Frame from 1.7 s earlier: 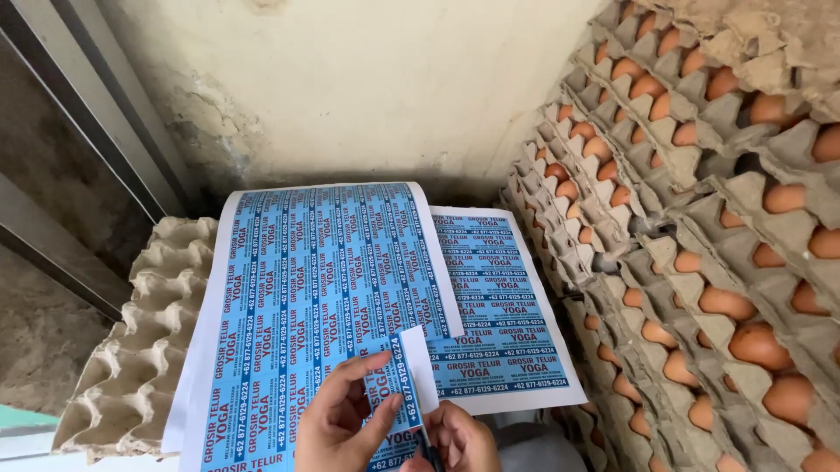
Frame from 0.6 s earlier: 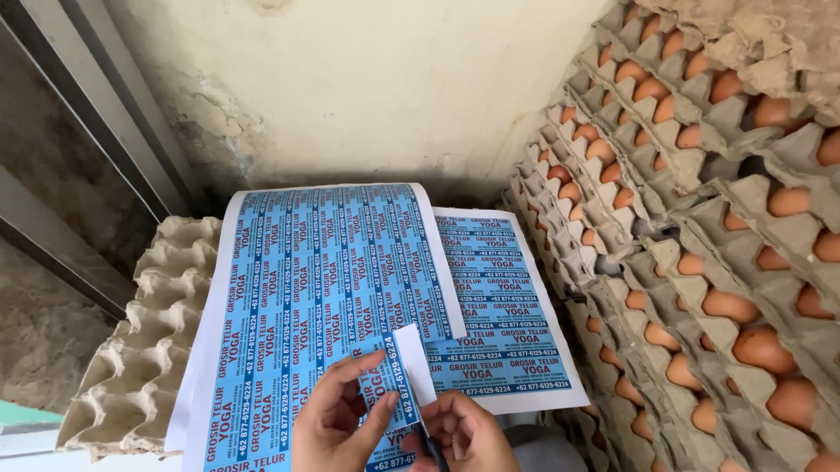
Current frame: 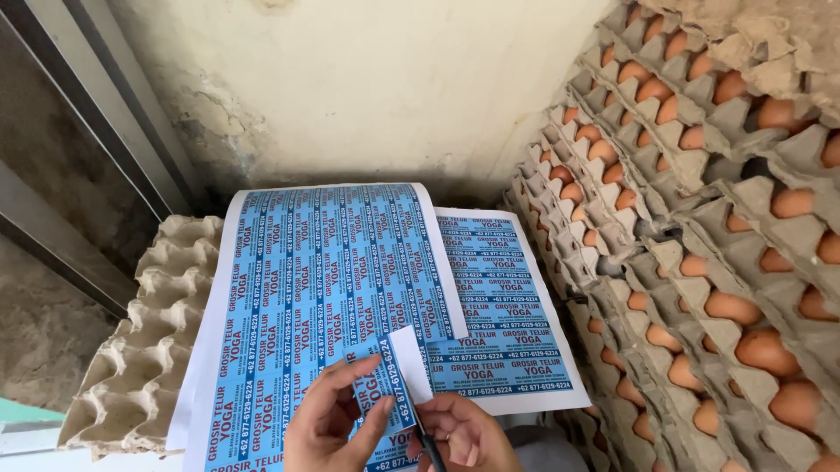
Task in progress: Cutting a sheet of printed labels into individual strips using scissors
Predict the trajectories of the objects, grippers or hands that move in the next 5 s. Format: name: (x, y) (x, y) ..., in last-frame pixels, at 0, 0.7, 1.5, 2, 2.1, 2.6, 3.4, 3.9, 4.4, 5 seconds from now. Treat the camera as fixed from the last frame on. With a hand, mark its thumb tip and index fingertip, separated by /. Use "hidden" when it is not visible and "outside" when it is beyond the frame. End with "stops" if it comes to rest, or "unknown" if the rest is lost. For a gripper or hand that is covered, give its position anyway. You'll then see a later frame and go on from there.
small blue label piece: (383, 391) (388, 400) (386, 400) (384, 399) (384, 399) (372, 405) (378, 411) (377, 410) (380, 414) (383, 417)
left hand: (391, 401)/(375, 362) (383, 400)/(381, 371) (383, 397)/(380, 369) (382, 398)/(377, 368) (381, 398)/(377, 367) (374, 388)/(366, 361) (380, 393)/(373, 363) stops
right hand: (435, 453)/(417, 407) (439, 426)/(415, 415) (417, 448)/(414, 418) (413, 451)/(416, 419) (411, 450)/(415, 420) (408, 449)/(410, 423) (409, 437)/(407, 428) (407, 453)/(410, 427) (406, 442)/(413, 429) (401, 448)/(410, 425)

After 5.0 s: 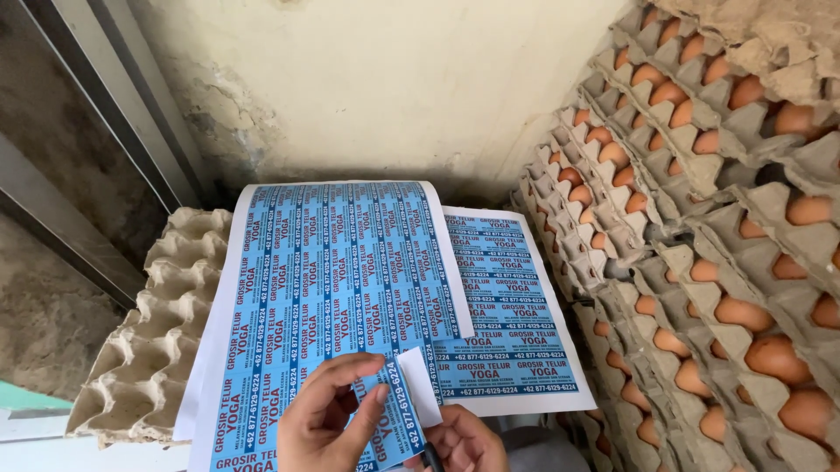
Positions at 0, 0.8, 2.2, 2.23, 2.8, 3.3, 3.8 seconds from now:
black-handled scissors: (430, 455) (432, 455) (433, 451) (433, 451) (438, 447) (566, 402) (582, 363)
small blue label piece: (391, 413) (396, 417) (397, 417) (397, 417) (397, 418) (440, 403) (529, 349)
left hand: (383, 391)/(381, 366) (391, 395)/(390, 371) (391, 398)/(391, 371) (391, 398)/(391, 371) (391, 397)/(390, 371) (444, 375)/(447, 357) (514, 336)/(519, 317)
right hand: (407, 445)/(416, 422) (408, 443)/(414, 418) (419, 448)/(419, 421) (419, 448)/(419, 421) (422, 442)/(431, 422) (581, 442)/(542, 371) (574, 369)/(578, 354)

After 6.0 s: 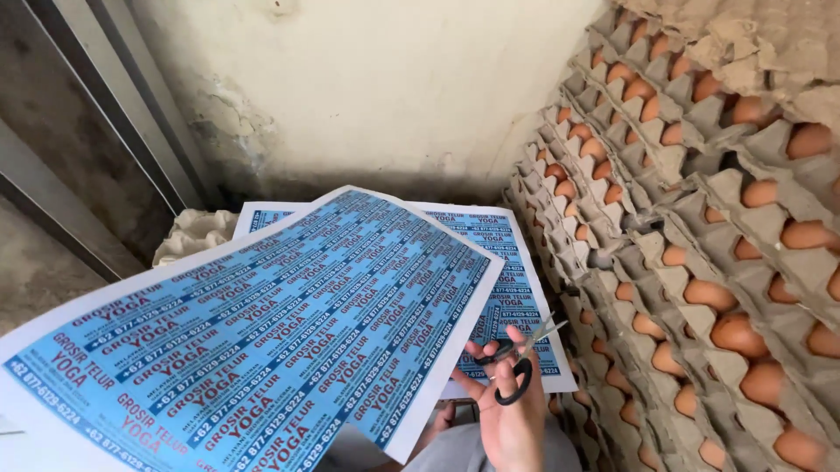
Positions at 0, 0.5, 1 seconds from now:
black-handled scissors: (514, 357) (500, 358) (484, 404)
right hand: (508, 357)/(513, 328) (460, 351)/(510, 321) (448, 388)/(503, 367)

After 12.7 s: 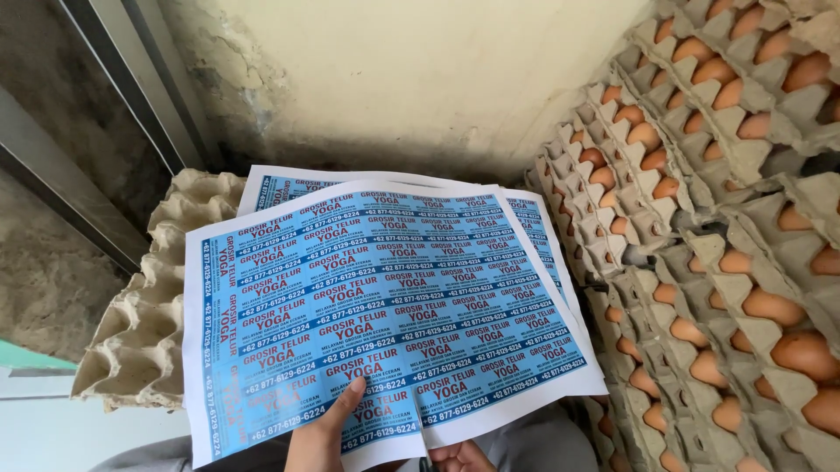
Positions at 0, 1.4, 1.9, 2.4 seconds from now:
left hand: (400, 454)/(358, 369) (400, 459)/(360, 373) (373, 433)/(343, 360) (344, 372)/(315, 357)

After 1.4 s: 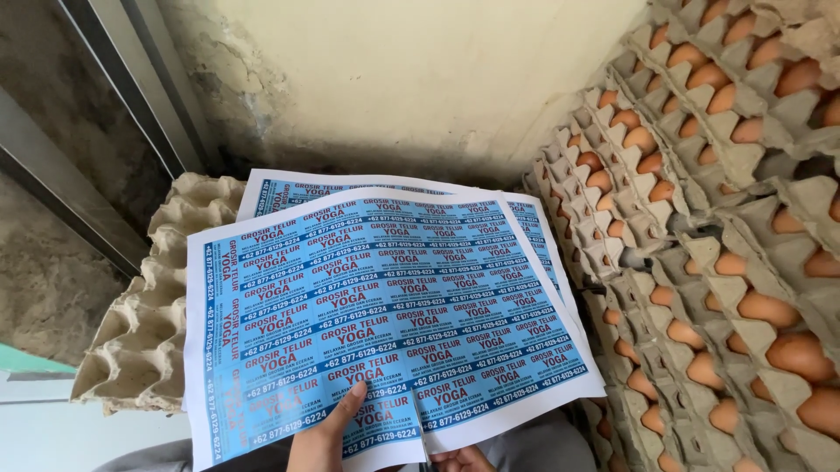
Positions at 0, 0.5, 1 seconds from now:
large sheet of blue printed labels: (386, 319) (374, 320) (370, 325)
left hand: (398, 461)/(359, 376) (371, 435)/(342, 363) (343, 374)/(314, 359)

